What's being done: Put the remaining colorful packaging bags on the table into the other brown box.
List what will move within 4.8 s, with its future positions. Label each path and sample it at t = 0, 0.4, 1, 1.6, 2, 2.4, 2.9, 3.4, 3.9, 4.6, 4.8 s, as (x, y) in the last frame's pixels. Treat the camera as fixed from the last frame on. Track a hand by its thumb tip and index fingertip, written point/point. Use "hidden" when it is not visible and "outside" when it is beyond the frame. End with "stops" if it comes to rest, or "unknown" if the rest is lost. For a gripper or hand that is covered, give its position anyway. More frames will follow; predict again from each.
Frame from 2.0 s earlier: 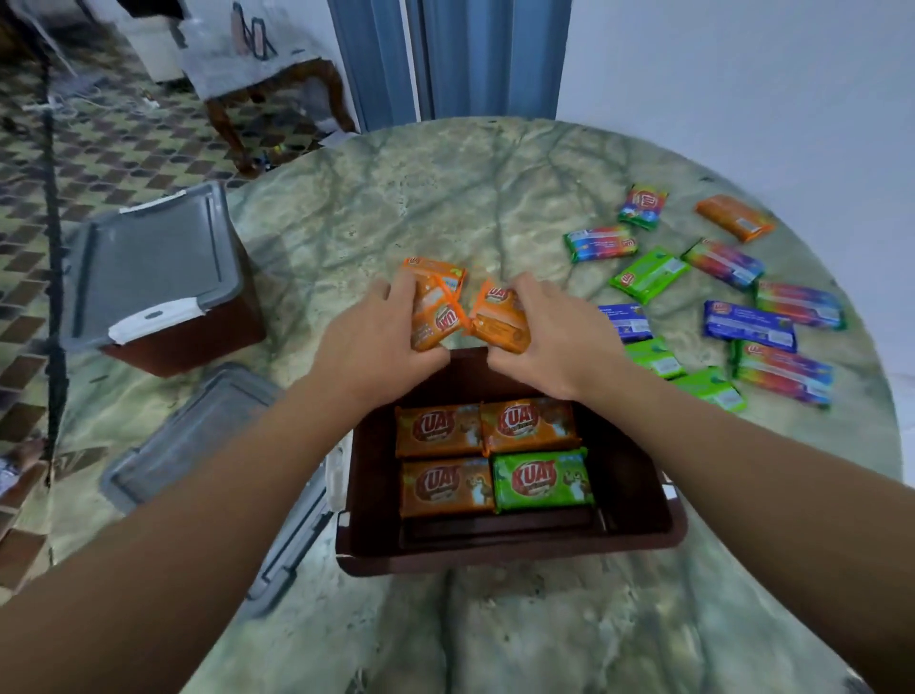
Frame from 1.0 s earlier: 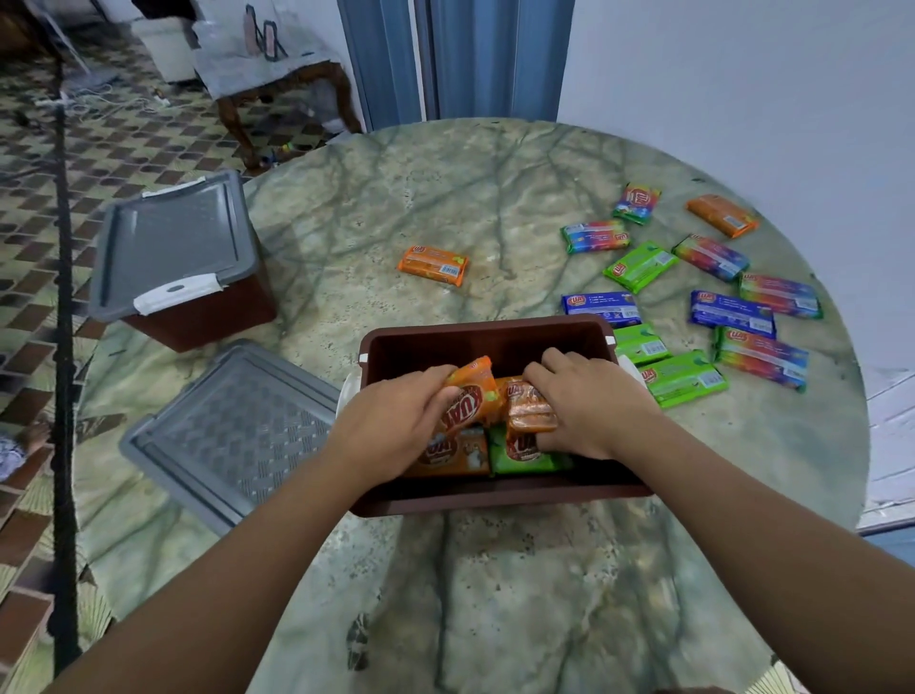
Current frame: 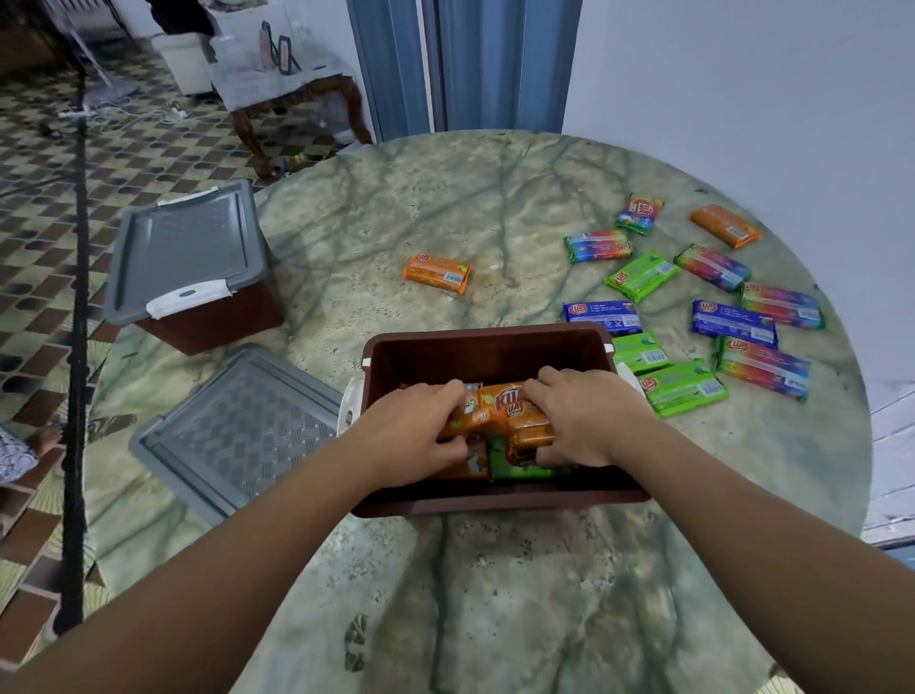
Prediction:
orange packet: (460, 419) (458, 408) (450, 447) (453, 455) (457, 452) (447, 450) stops
orange packet: (530, 429) (525, 420) (525, 423) (526, 422) (520, 415) (521, 423) (518, 445) (521, 453) (521, 448) (530, 452) (530, 452)
left hand: (468, 439)/(457, 417) (464, 415)/(463, 378) (449, 444)/(432, 408) (445, 474)/(454, 408) (452, 467)/(460, 423) (451, 467)/(457, 429) (451, 467)/(452, 433) (448, 466)/(451, 431) (472, 461)/(459, 427) (445, 280)/(446, 283) (434, 294)/(443, 263)
right hand: (525, 457)/(522, 392) (526, 461)/(520, 395) (529, 463)/(520, 397) (528, 462)/(525, 395) (512, 428)/(509, 411) (516, 396)/(500, 382) (506, 439)/(506, 411) (532, 481)/(506, 409) (501, 471)/(499, 403) (530, 285)/(531, 281) (538, 290)/(541, 278)

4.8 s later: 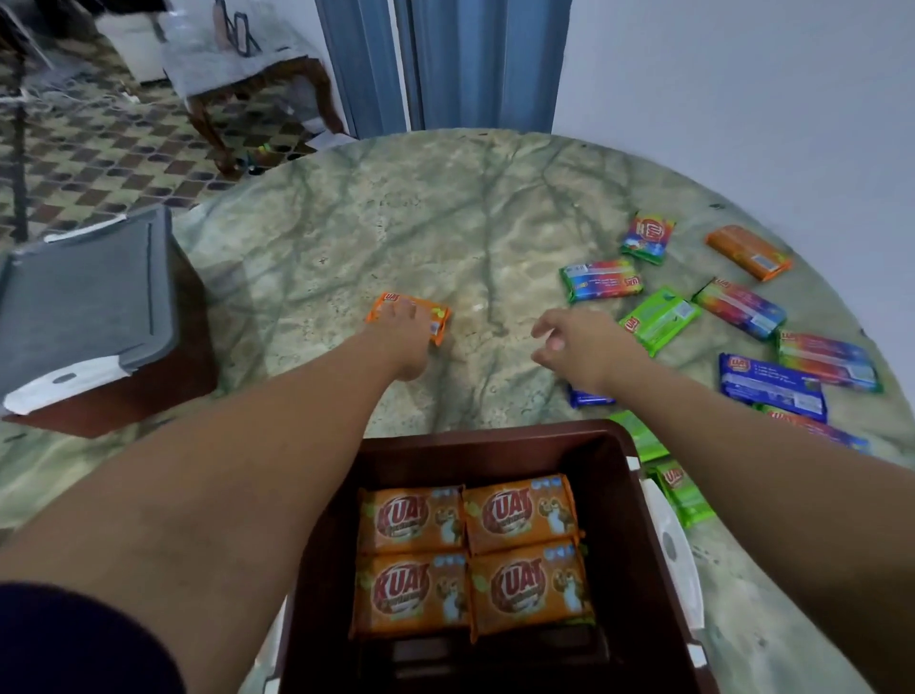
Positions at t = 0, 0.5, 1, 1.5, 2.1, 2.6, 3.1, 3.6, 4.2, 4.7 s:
orange packet: (415, 315) (445, 362) (449, 325) (434, 371) (433, 530) (428, 524) (420, 524) (438, 530) (433, 530) (431, 535)
blue packet: (590, 395) (585, 388) (554, 363) (519, 365) (521, 531) (520, 525) (519, 522) (516, 524) (514, 514) (509, 518)
left hand: (404, 350)/(415, 307) (447, 388)/(435, 338) (468, 354)/(435, 309) (445, 415)/(420, 330) (456, 582)/(434, 484) (422, 508)/(427, 437) (411, 504)/(427, 466) (437, 559)/(448, 487) (438, 548)/(436, 491) (435, 544)/(440, 497)
right hand: (534, 353)/(536, 334) (591, 415)/(585, 364) (543, 387)/(555, 343) (489, 383)/(513, 315) (505, 562)/(494, 460) (502, 564)/(493, 459) (506, 578)/(513, 483) (505, 579)/(502, 474) (496, 520)/(511, 498) (500, 540)/(493, 474)

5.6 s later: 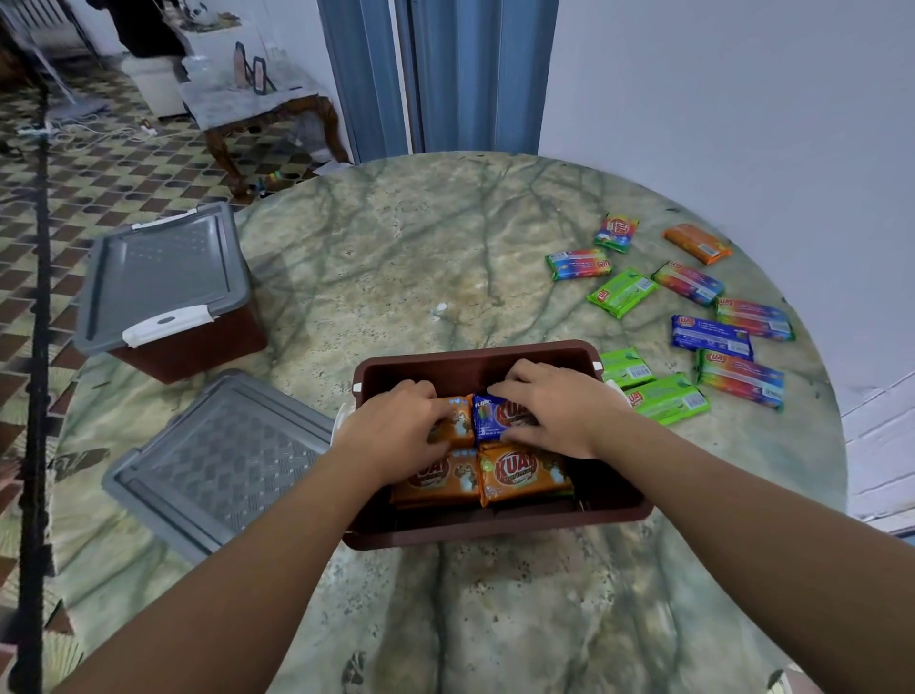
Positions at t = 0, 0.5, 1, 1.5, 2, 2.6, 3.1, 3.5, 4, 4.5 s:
green packet: (625, 368) (625, 368) (625, 368) (647, 370) (635, 353) (523, 308) (449, 426) (443, 445) (448, 461) (447, 468)
green packet: (666, 399) (666, 399) (666, 399) (680, 398) (690, 391) (609, 315) (516, 444) (513, 439) (513, 451) (506, 430)
left hand: (453, 440)/(451, 413) (467, 459)/(453, 427) (569, 331)/(561, 335) (627, 368)/(627, 354) (633, 378)/(601, 350) (523, 343)/(490, 297) (447, 460)/(437, 414) (446, 419)/(441, 414) (452, 489)/(449, 413) (445, 492)/(452, 427)
right hand: (499, 430)/(485, 378) (517, 487)/(488, 430) (610, 346)/(608, 334) (682, 443)/(656, 378) (666, 426)/(681, 381) (565, 348)/(590, 296) (520, 472)/(500, 405) (517, 470)/(507, 403) (514, 482)/(502, 414) (509, 418)/(501, 408)

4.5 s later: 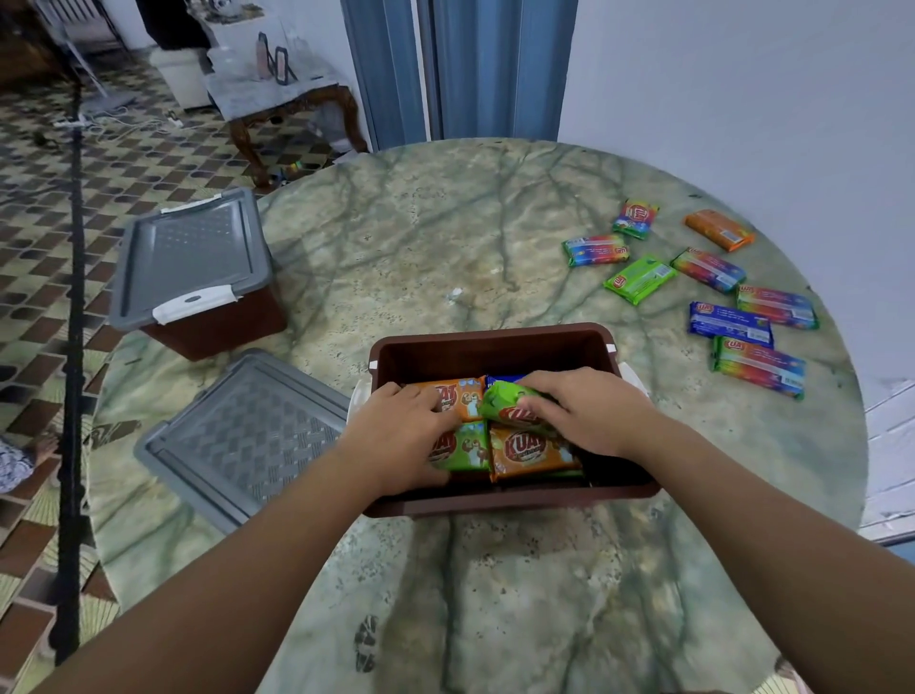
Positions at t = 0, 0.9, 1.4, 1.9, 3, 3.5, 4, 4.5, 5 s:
green packet: (516, 405) (523, 444) (522, 443) (520, 442) hidden hidden hidden (537, 443) (537, 443)
blue packet: (731, 323) (731, 323) (731, 323) (731, 323) (739, 320) (715, 335) (676, 325) (561, 279) (454, 387)
rainbow packet: (758, 366) (758, 366) (758, 366) (758, 366) (744, 358) (727, 375) (724, 358) (613, 302) (526, 383)
left hand: (456, 468)/(464, 406) (457, 464)/(465, 401) (451, 465)/(464, 403) (451, 469)/(459, 410) (725, 333)/(723, 323) (708, 352)/(712, 329) (698, 344)/(663, 302) (585, 308)/(544, 263) (461, 416)/(447, 356)
right hand: (520, 397)/(513, 389) (530, 477)/(504, 410) (534, 469)/(498, 407) (536, 476)/(502, 407) (754, 378)/(760, 344) (731, 390)/(748, 358) (722, 384)/(748, 351) (604, 326)/(631, 298) (530, 418)/(526, 360)

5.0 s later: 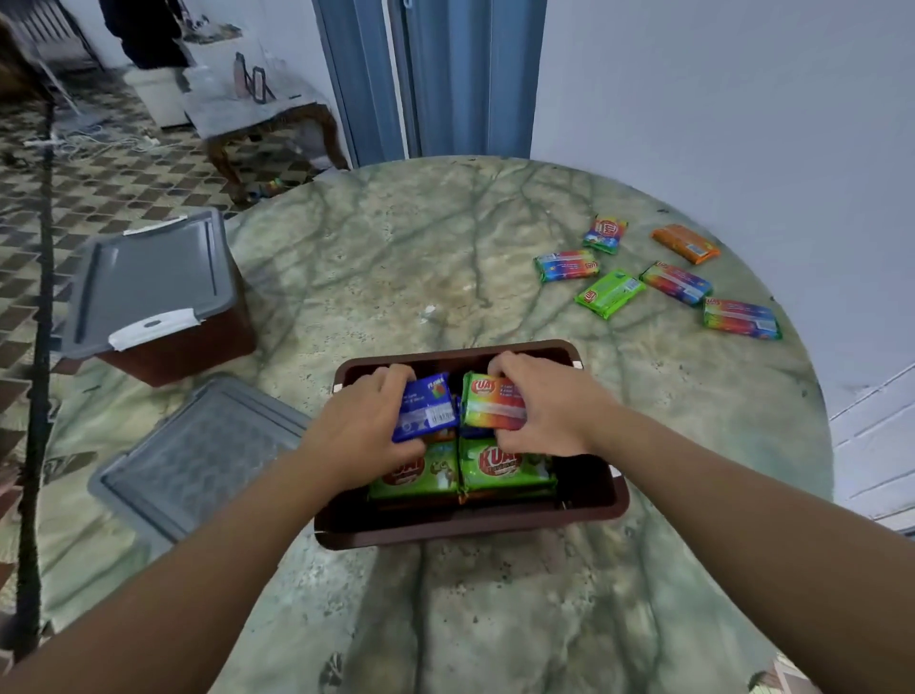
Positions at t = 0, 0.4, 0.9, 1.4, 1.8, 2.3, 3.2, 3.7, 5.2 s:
blue packet: (423, 408) (439, 409) (435, 415) (432, 413) (435, 414) (434, 413) (567, 381) stops
rainbow packet: (495, 402) (496, 406) (496, 406) (490, 396) (496, 402) (488, 408) (678, 371) stops
green packet: (610, 292) (610, 292) (610, 292) (610, 292) (610, 292) (610, 292) (610, 292) (610, 292) (629, 281)
rainbow packet: (741, 318) (741, 318) (741, 318) (741, 318) (741, 318) (741, 318) (741, 318) (741, 318) (716, 312)
open brown plastic box: (465, 444) (465, 444) (465, 444) (465, 444) (465, 444) (465, 444) (478, 441) (627, 399) (676, 381)
left hand: (429, 438)/(414, 377) (431, 416)/(428, 396) (422, 399)/(417, 374) (427, 430)/(429, 395) (428, 430)/(427, 398) (427, 431)/(424, 395) (369, 372)/(355, 377) (513, 341)/(496, 331) (625, 309)/(606, 273)
right hand: (498, 438)/(494, 379) (497, 435)/(485, 374) (495, 431)/(486, 373) (498, 382)/(492, 377) (489, 403)/(482, 366) (491, 417)/(471, 388) (570, 366)/(576, 356) (707, 346)/(713, 329) (724, 330)/(732, 303)

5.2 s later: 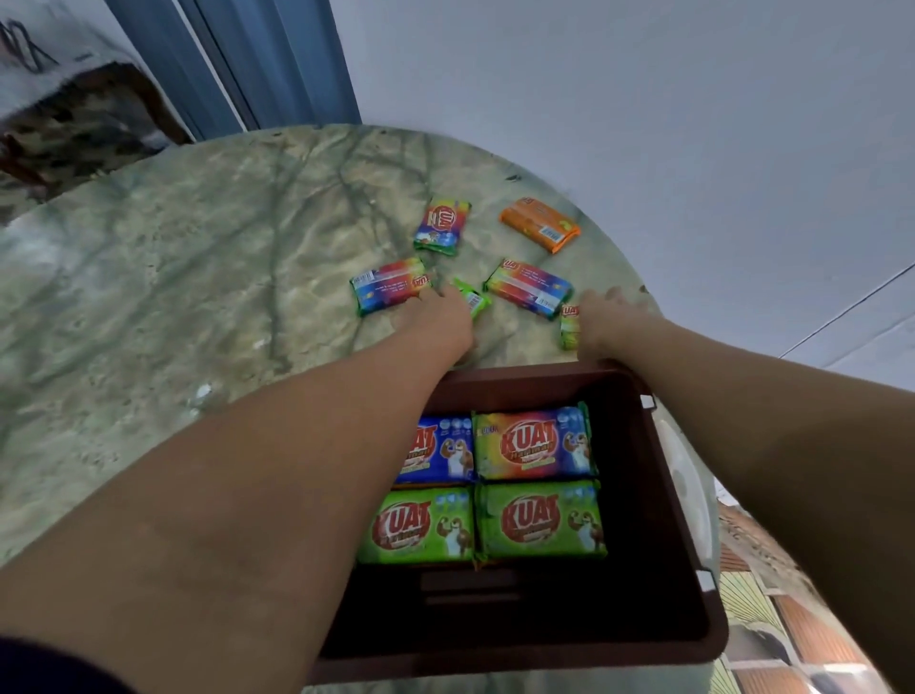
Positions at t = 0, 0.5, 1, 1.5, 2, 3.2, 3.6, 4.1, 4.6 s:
green packet: (466, 299) (464, 260) (433, 429) (438, 482) (423, 517) (436, 531) (436, 531) (436, 529) (429, 537)
rainbow packet: (575, 325) (550, 275) (527, 377) (531, 500) (527, 503) (527, 485) (536, 529) (526, 547) (518, 549)
left hand: (466, 338)/(438, 290) (478, 311)/(422, 250) (436, 483)/(403, 387) (429, 513)/(417, 457) (419, 487)/(425, 443) (438, 570)/(445, 471) (441, 561)/(444, 467) (432, 562)/(448, 472) (468, 565)/(437, 460)
right hand: (586, 350)/(595, 305) (535, 310)/(576, 256) (509, 416)/(551, 332) (526, 554)/(532, 448) (519, 551)/(532, 449) (523, 499)/(529, 446) (520, 491)/(511, 442) (508, 599)/(508, 482) (504, 535)/(525, 446)

